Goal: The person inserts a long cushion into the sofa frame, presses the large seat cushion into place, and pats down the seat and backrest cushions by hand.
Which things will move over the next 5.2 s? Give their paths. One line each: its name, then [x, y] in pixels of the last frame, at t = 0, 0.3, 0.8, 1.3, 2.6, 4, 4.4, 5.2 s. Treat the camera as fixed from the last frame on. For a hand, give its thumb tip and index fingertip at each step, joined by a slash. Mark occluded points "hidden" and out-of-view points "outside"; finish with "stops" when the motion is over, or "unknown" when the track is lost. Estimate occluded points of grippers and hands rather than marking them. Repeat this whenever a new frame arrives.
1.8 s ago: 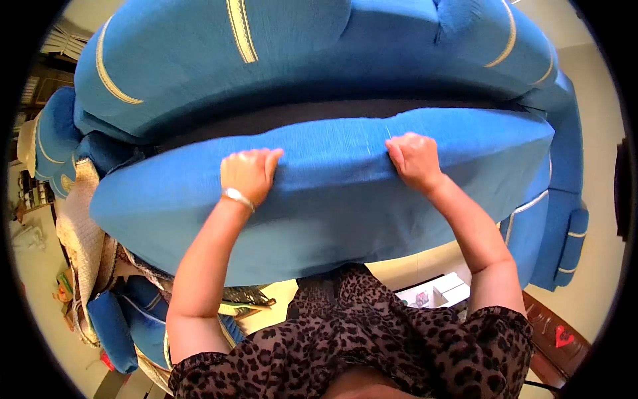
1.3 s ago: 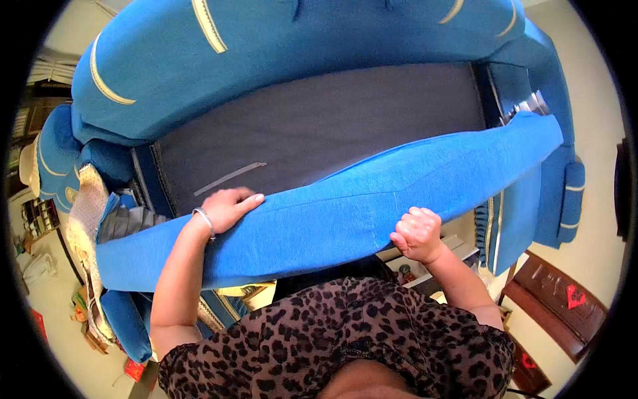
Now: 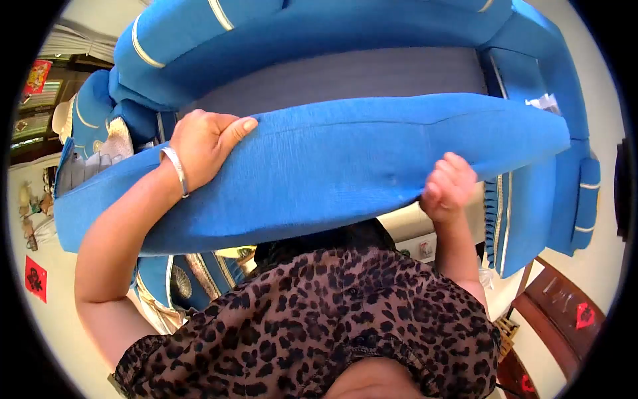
long blue seat cushion: [324, 165] [338, 181] [331, 168] [323, 156] [294, 125] [313, 120] [332, 121] [396, 113]
left hand: [251, 121]/[235, 138] [238, 153]/[228, 159] [232, 127]/[227, 134] [232, 137]/[220, 146] [264, 111]/[256, 101] [266, 84]/[256, 80] [271, 81]/[262, 75] [307, 84]/[304, 77]
right hand: [419, 179]/[434, 191] [328, 215]/[352, 218] [403, 202]/[422, 191] [425, 119]/[432, 132] [313, 110]/[315, 95] [387, 82]/[389, 74] [393, 86]/[404, 82] [432, 68]/[432, 70]

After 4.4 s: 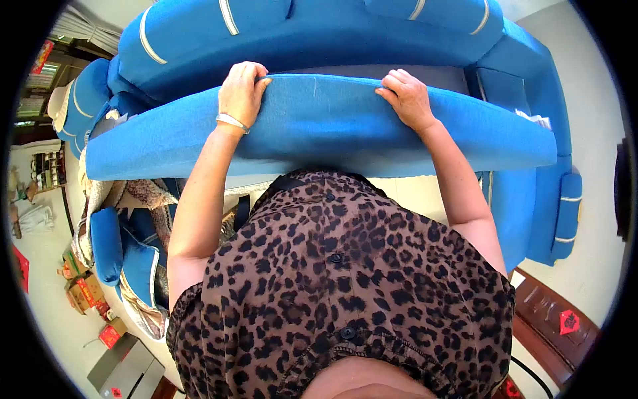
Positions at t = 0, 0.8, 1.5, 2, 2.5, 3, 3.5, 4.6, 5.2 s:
long blue seat cushion: [321, 120] [379, 114] [367, 121] [364, 110] [347, 128] [387, 126] [398, 130] [432, 130] [449, 124]
left hand: [269, 80]/[262, 74] [302, 85]/[300, 78] [297, 103]/[299, 93] [303, 99]/[305, 90] [322, 94]/[319, 79] [344, 95]/[327, 95] [343, 98]/[332, 95] [440, 109]/[419, 107] [442, 93]/[440, 88]
right hand: [378, 92]/[388, 89] [413, 77]/[414, 78] [398, 98]/[399, 108] [385, 55]/[388, 57] [371, 94]/[374, 96] [409, 87]/[415, 91] [450, 109]/[451, 108] [448, 84]/[446, 89] [472, 105]/[460, 107]

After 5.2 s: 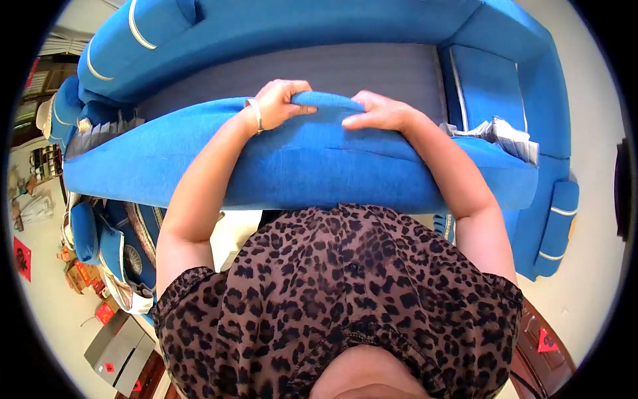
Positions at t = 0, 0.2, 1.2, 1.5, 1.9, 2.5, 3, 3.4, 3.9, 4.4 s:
long blue seat cushion: [309, 158] [319, 166] [326, 169] [337, 154] [364, 152] [399, 158] [436, 165] [456, 178] [446, 178] [444, 182]
left hand: [310, 111]/[307, 105] [322, 115]/[317, 112] [325, 137]/[326, 134] [329, 122]/[320, 127] [327, 126]/[315, 124] [398, 129]/[368, 125] [437, 135]/[420, 114] [470, 158]/[464, 145] [457, 157]/[453, 153] [463, 155]/[462, 153]
right hand: [346, 129]/[341, 128] [353, 126]/[346, 129] [364, 151]/[374, 143] [389, 104]/[394, 109] [404, 94]/[410, 94] [502, 153]/[503, 153] [500, 161]/[503, 156] [499, 166]/[500, 161] [493, 166]/[494, 164] [491, 162]/[492, 160]

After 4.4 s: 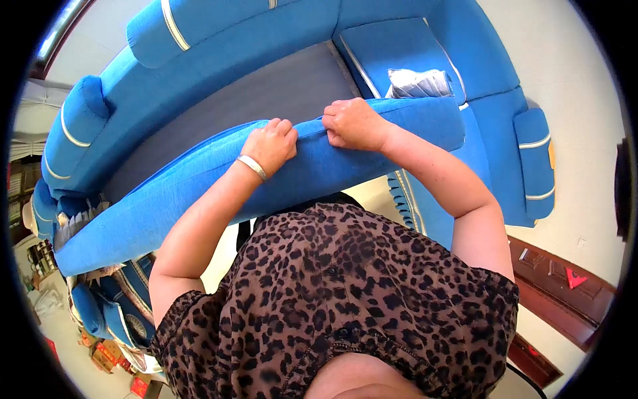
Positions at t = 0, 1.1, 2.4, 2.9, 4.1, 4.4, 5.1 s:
long blue seat cushion: [274, 180] [300, 154] [326, 158] [319, 171] [345, 142] [343, 148] [334, 150]
left hand: [291, 141]/[287, 140] [294, 131]/[289, 125] [321, 122]/[321, 119] [327, 140]/[327, 133] [323, 125]/[326, 100] [368, 125]/[365, 119] [393, 122]/[388, 111]
right hand: [333, 131]/[335, 127] [377, 114]/[373, 104] [398, 108]/[391, 104] [368, 118]/[370, 117] [365, 102]/[353, 100] [361, 111]/[356, 109] [379, 99]/[385, 95]

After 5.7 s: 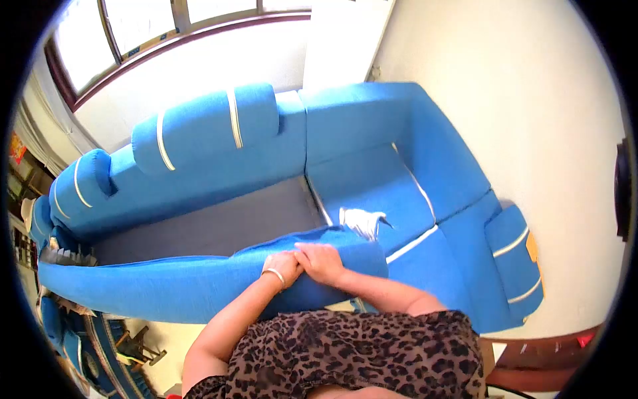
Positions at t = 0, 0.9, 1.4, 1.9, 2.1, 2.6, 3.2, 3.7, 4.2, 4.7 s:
long blue seat cushion: [214, 286] [136, 290] [114, 296] [101, 293] [98, 293] [85, 291] [80, 288] [79, 286] [82, 287] [85, 287]
left hand: [305, 262]/[298, 264] [171, 277]/[174, 268] [95, 279]/[94, 270] [88, 279]/[87, 276] [89, 278]/[87, 276] [87, 273]/[85, 271] [78, 277]/[77, 276] [74, 268]/[73, 266] [74, 272]/[71, 263] [74, 272]/[71, 262]
right hand: [297, 254]/[298, 246] [179, 274]/[186, 265] [186, 273]/[191, 267] [108, 284]/[103, 274] [93, 282]/[92, 276] [90, 276]/[89, 272] [82, 278]/[82, 273] [80, 271]/[82, 270] [86, 269]/[97, 268] [90, 265]/[99, 264]

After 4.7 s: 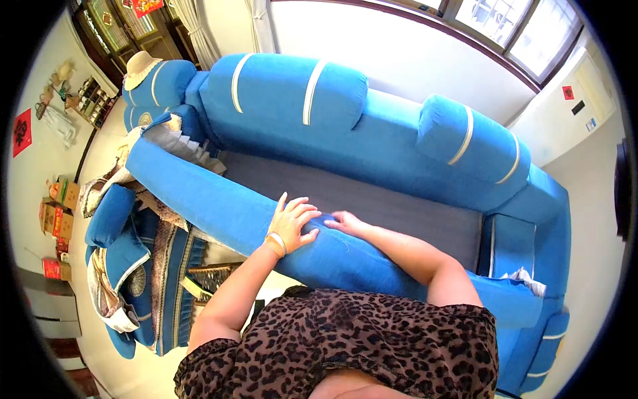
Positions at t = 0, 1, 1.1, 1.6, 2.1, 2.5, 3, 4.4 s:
long blue seat cushion: [304, 249] [238, 221] [234, 218] [237, 216] [215, 207] [212, 204] [194, 193] [179, 184]
left hand: [316, 231]/[319, 213] [221, 197]/[224, 189] [212, 193]/[214, 187] [214, 188]/[211, 185] [185, 174]/[188, 167] [182, 169]/[182, 166] [183, 162]/[180, 160] [144, 141]/[146, 139]
right hand: [324, 220]/[330, 220] [260, 199]/[277, 208] [259, 201]/[275, 209] [266, 190]/[275, 192] [263, 199]/[273, 200] [242, 198]/[251, 197] [217, 168]/[225, 172] [180, 158]/[185, 166]

